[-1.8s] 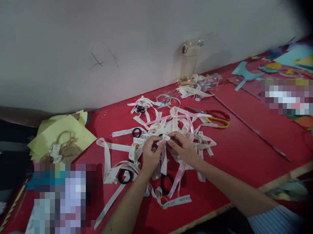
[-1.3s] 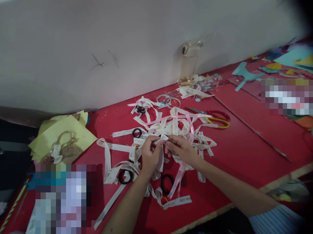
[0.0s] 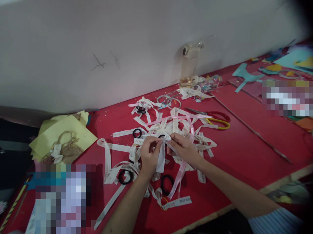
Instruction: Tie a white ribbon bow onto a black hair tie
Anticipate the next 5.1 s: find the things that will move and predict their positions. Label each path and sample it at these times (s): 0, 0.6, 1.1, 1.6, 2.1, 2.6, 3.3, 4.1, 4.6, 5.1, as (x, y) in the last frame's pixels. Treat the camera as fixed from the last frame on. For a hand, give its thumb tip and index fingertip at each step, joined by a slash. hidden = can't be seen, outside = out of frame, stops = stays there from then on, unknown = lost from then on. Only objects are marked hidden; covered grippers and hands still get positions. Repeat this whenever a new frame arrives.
right hand: (169, 141)/(169, 144) (168, 141)/(168, 144) (170, 140)/(171, 146) (169, 141)/(171, 146) (168, 144)/(163, 144) (170, 144)/(162, 141) (169, 143)/(161, 138) (172, 141)/(164, 139) (172, 140)/(167, 138) (173, 140)/(167, 138)

